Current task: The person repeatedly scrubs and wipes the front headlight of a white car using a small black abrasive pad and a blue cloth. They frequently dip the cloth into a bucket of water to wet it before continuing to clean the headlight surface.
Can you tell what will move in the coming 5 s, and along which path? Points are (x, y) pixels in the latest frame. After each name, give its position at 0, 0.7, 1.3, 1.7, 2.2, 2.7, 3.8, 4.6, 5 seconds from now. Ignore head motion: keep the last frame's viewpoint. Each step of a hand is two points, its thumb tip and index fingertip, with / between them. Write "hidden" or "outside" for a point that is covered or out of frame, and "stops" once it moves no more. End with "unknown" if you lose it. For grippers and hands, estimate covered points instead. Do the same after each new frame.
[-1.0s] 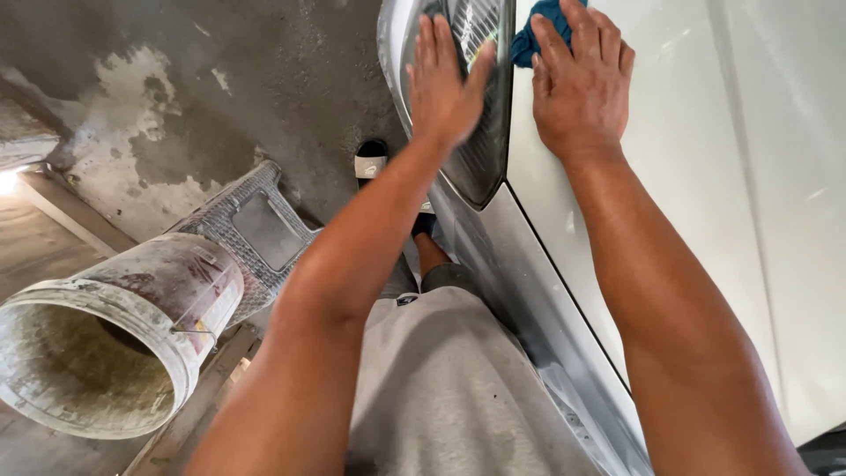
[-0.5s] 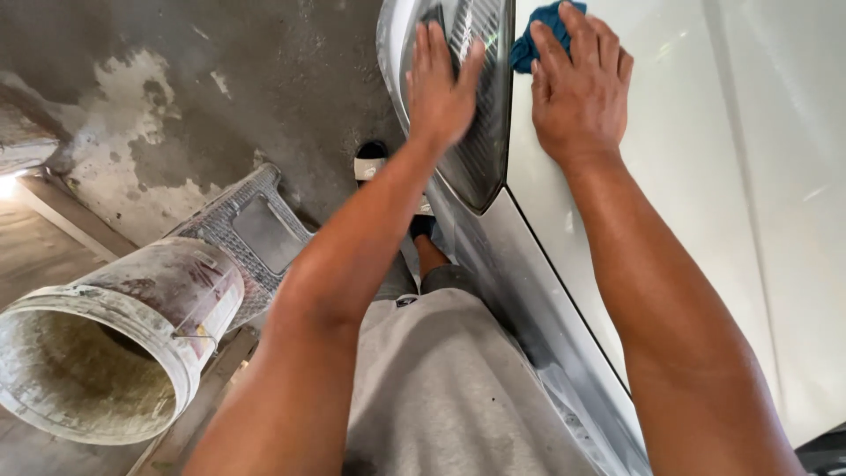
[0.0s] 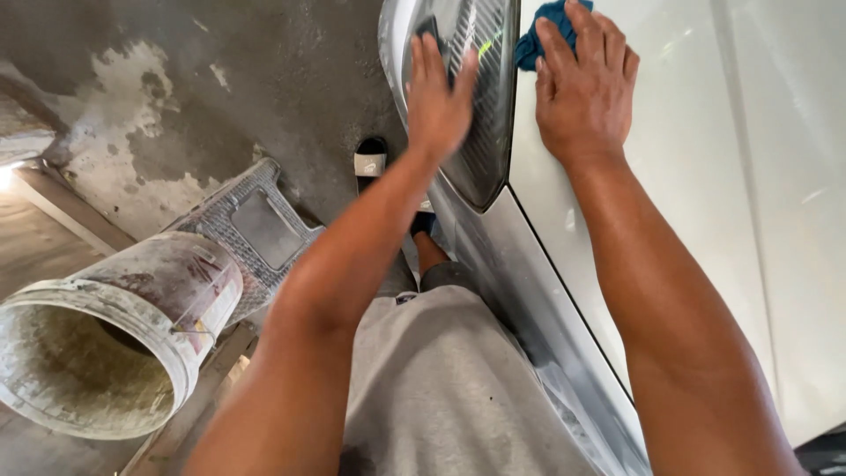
small black abrasive pad: (430, 38) (454, 167) (437, 125) (449, 151) (447, 155) (444, 141) outside (495, 86) (491, 81)
left hand: (472, 70)/(424, 45) (505, 198)/(449, 154) (484, 147)/(432, 122) (494, 176)/(440, 146) (489, 180)/(439, 154) (494, 166)/(439, 139) (514, 33)/outside (511, 147)/(497, 85) (506, 148)/(494, 86)
right hand: (546, 72)/(545, 31) (549, 70)/(547, 31) (549, 71)/(548, 32) (550, 71)/(548, 30) (552, 71)/(550, 32) (552, 72)/(550, 31) (553, 69)/(558, 29) stops

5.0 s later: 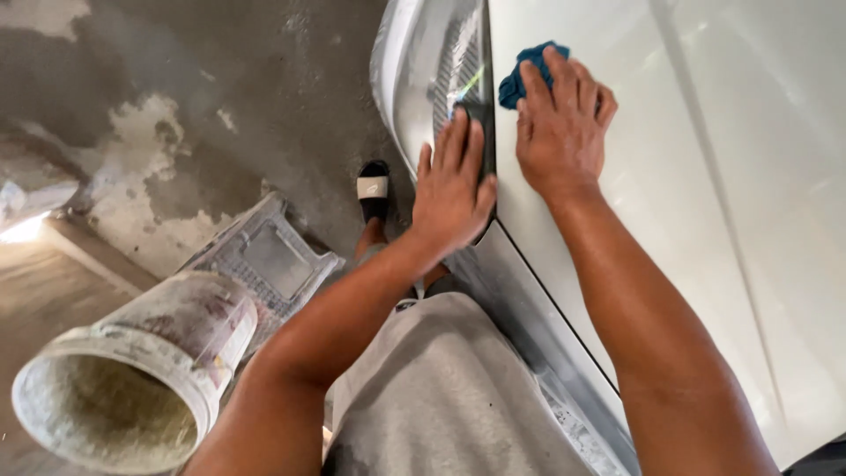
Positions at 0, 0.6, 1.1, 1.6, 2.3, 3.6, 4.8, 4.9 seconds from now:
small black abrasive pad: (469, 120) (462, 26) outside (451, 25) (434, 80) hidden (389, 126) (392, 96)
blue cloth: (531, 75) (531, 75) (531, 75) (531, 75) (531, 75) (531, 75) (449, 59) (449, 32)
left hand: (490, 180)/(473, 124) (484, 80)/(463, 23) (491, 34)/outside (490, 15)/outside (452, 125)/(439, 73) (489, 112)/(483, 55) (387, 146)/(395, 118) (385, 123)/(392, 92)
right hand: (525, 107)/(528, 66) (523, 107)/(528, 68) (526, 110)/(529, 71) (528, 111)/(532, 74) (529, 111)/(533, 76) (527, 106)/(533, 72) (443, 85)/(441, 49) (437, 61)/(438, 24)

